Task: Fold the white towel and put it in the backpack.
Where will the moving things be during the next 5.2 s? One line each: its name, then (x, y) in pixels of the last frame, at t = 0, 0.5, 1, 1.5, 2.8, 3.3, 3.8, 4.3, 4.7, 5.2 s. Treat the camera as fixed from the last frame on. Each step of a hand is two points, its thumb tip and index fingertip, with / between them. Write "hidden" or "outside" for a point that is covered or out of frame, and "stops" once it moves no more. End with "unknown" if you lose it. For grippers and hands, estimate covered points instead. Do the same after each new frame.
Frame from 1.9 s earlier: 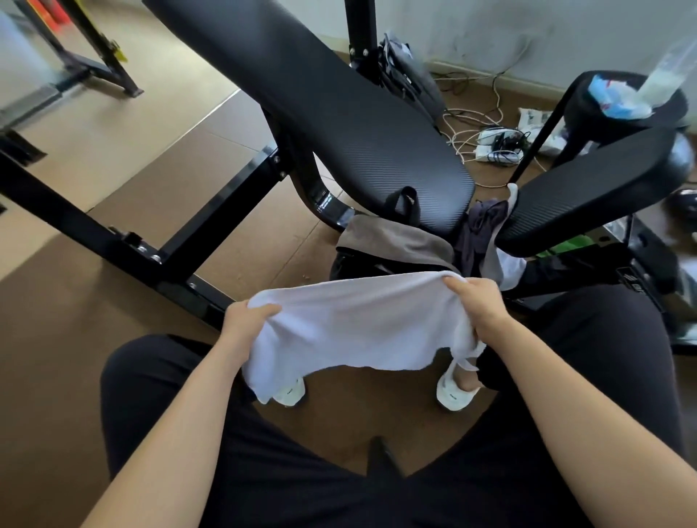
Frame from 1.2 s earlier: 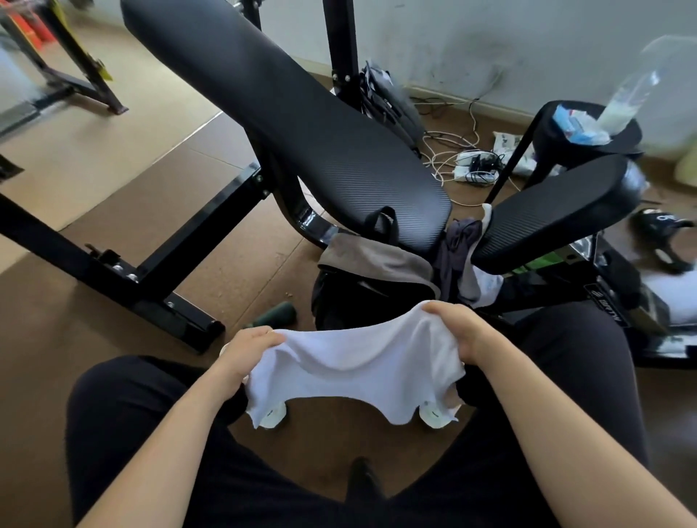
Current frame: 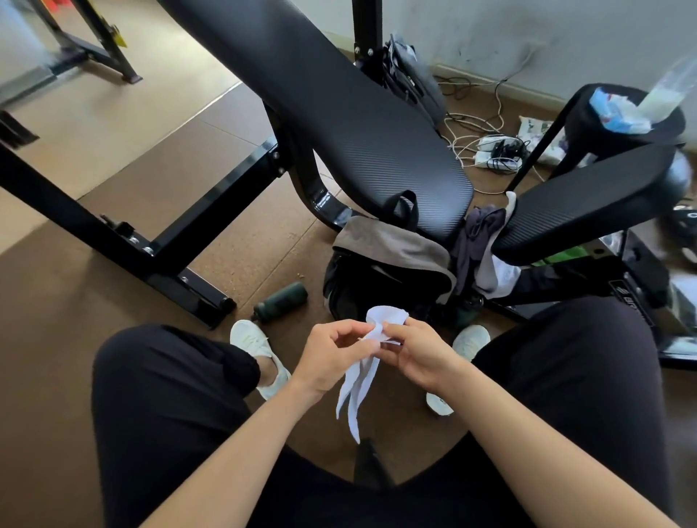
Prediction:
white towel: (366, 359) (362, 346) (335, 353) (332, 341) (353, 319) (368, 332) (371, 354) (353, 355) (373, 352) (361, 345)
left hand: (378, 338)/(379, 327) (348, 323)/(364, 315) (319, 312)/(335, 317) (293, 300)/(312, 304) (271, 288)/(280, 288) (310, 307)/(311, 315) (362, 336)/(358, 341) (358, 328)/(369, 336) (335, 321)/(330, 317) (324, 305)/(339, 298)
right hand: (381, 328)/(371, 325) (406, 321)/(404, 324) (365, 352)/(352, 333) (377, 377)/(370, 363) (427, 296)/(430, 300) (420, 292)/(432, 315) (375, 324)/(372, 334) (361, 343)/(363, 328) (378, 323)/(380, 322) (387, 321)/(391, 320)

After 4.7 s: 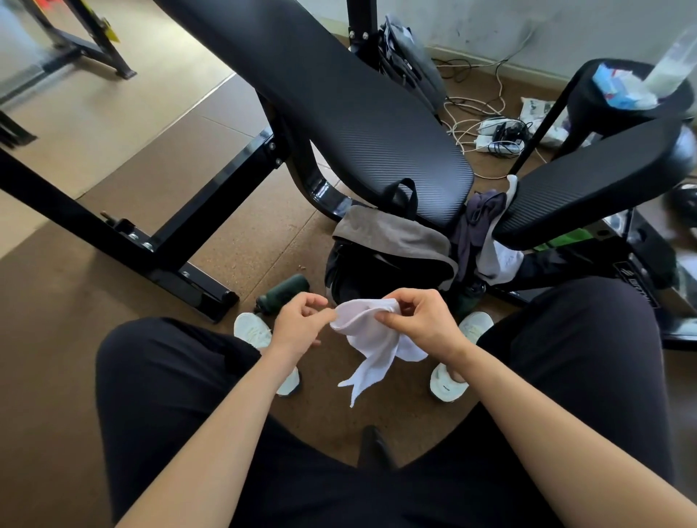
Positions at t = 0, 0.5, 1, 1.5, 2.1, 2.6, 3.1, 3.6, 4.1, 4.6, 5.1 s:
white towel: (372, 340) (360, 333) (357, 350) (365, 345) (415, 336) (425, 332) (418, 306) (389, 284) (377, 297) (377, 317) (381, 330)
left hand: (334, 310)/(329, 306) (323, 294)/(337, 287) (355, 313)/(363, 305) (340, 314)/(349, 291) (367, 344)/(370, 355) (367, 345)/(366, 354) (352, 308)/(365, 317) (303, 267)/(309, 277) (313, 285)/(298, 261) (354, 314)/(335, 266) (362, 315)/(361, 295)
right hand: (377, 311)/(378, 310) (386, 309)/(390, 308) (364, 334)/(358, 304) (379, 311)/(380, 320) (411, 279)/(417, 292) (430, 271)/(422, 281) (460, 240)/(450, 255) (466, 238)/(470, 268) (448, 255)/(459, 285) (408, 279)/(414, 301) (366, 301)/(373, 308)

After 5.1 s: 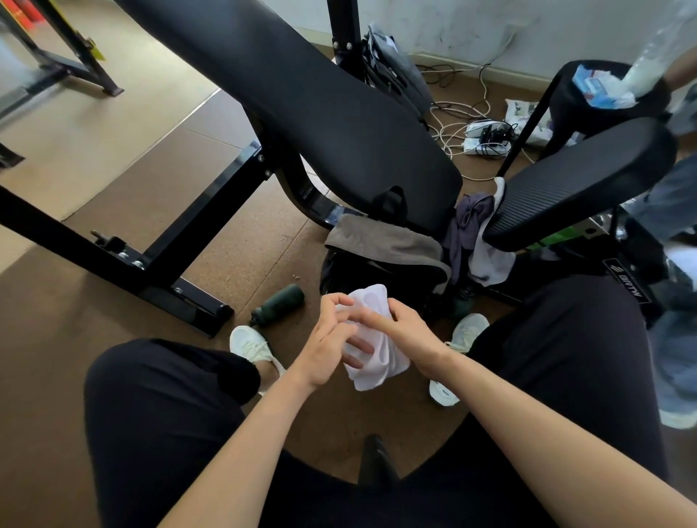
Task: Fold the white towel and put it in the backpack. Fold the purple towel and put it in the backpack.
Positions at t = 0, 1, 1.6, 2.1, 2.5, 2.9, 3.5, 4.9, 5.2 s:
white towel: (375, 340) (365, 324) (385, 310) (379, 322) (368, 346) (355, 321) (379, 295) (384, 261) (386, 267)
black and grey backpack: (386, 263) (386, 263) (386, 263) (386, 263) (386, 263) (386, 263) (379, 231) (393, 235) (394, 243)
left hand: (354, 327)/(352, 306) (363, 329)/(336, 303) (374, 342)/(369, 292) (366, 320)/(358, 283) (380, 338)/(374, 290) (361, 307)/(346, 280) (377, 278)/(363, 267) (407, 280)/(406, 267) (405, 298)/(411, 290)
right hand: (358, 312)/(365, 318) (380, 297)/(381, 300) (401, 283)/(382, 297) (390, 287)/(380, 298) (372, 296)/(356, 309) (405, 277)/(394, 263) (413, 222)/(400, 221) (421, 224)/(403, 213) (416, 232)/(400, 225)

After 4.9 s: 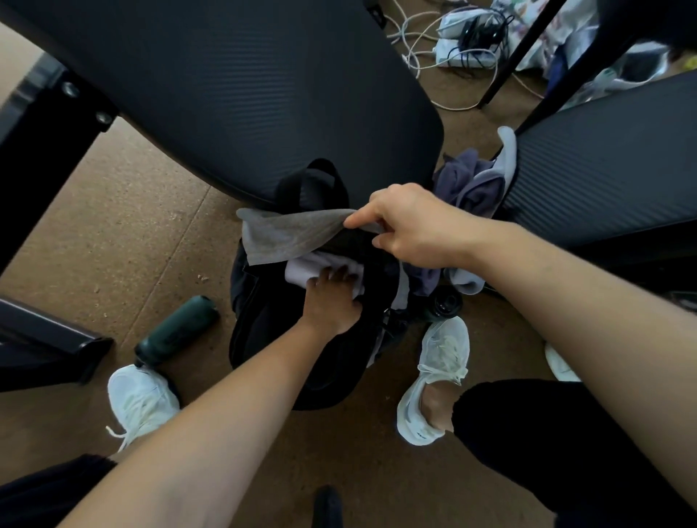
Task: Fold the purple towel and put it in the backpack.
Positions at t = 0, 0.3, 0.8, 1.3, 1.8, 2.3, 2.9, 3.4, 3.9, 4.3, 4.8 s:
purple towel: (466, 187) (466, 187) (444, 213) (445, 208) (337, 404) (323, 517) (239, 463) (243, 443) (262, 468) outside (269, 465)
black and grey backpack: (316, 299) (320, 302) (308, 333) stops
left hand: (358, 299)/(356, 272) (353, 363)/(362, 344) (308, 395)/(320, 383) (305, 380)/(315, 367) outside/(278, 411) outside outside outside outside outside outside
right hand: (375, 238)/(341, 217) (366, 261)/(337, 243) (490, 219)/(488, 202) (509, 175)/(519, 159) outside outside (282, 516)/outside (362, 422)/(398, 472) outside/(292, 459) outside (296, 498)/(289, 461)

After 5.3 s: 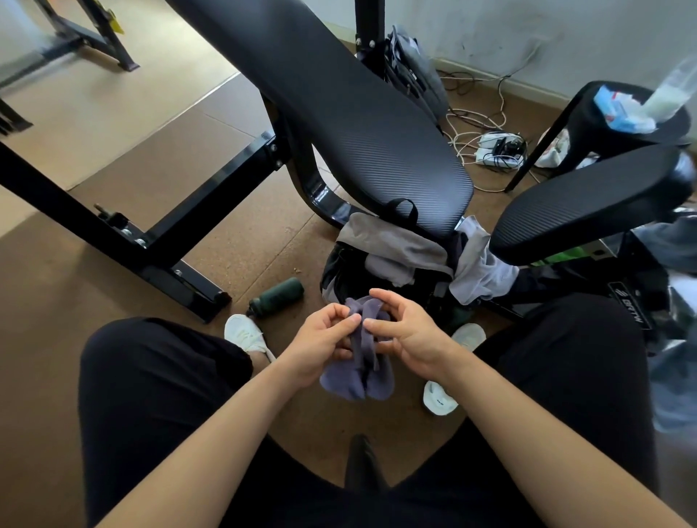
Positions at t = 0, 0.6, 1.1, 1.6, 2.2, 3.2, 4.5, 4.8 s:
purple towel: (359, 354) (355, 357) (371, 347) (322, 347) (339, 337) (332, 335) (367, 356) (370, 344)
left hand: (359, 318)/(357, 322) (359, 317)/(359, 318) (345, 328)/(353, 303) (268, 291)/(281, 273) (258, 293)/(266, 283) (277, 296)/(286, 288) (381, 355)/(380, 341) (376, 368)/(379, 344)
right hand: (364, 327)/(368, 293) (362, 330)/(375, 293) (379, 332)/(379, 301) (388, 375)/(389, 372) (393, 328)/(411, 328) (399, 379)/(355, 337) (387, 348)/(375, 337) (382, 335)/(350, 341)

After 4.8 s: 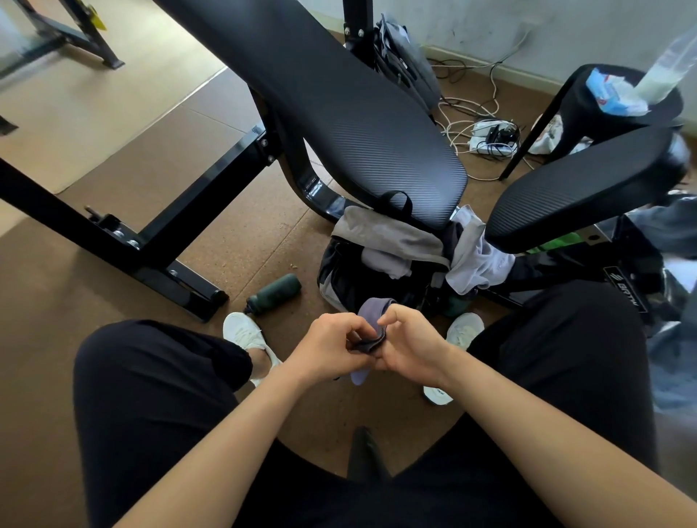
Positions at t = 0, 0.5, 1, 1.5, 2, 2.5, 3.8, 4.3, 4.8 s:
purple towel: (368, 337) (351, 344) (362, 318) (371, 319) (353, 353) (378, 328) (366, 324) (370, 330) (372, 309)
left hand: (374, 361)/(377, 337) (338, 316)/(340, 315) (323, 296)/(328, 296) (331, 297)/(335, 295) (358, 318)/(359, 314) (368, 364)/(364, 352) (324, 291)/(318, 301) (343, 290)/(361, 311) (319, 292)/(329, 301)
right hand: (379, 328)/(348, 335) (388, 322)/(386, 296) (393, 306)/(400, 307) (398, 304)/(398, 280) (355, 332)/(359, 313) (379, 295)/(383, 296) (398, 283)/(401, 300) (351, 317)/(357, 306) (384, 284)/(369, 284)

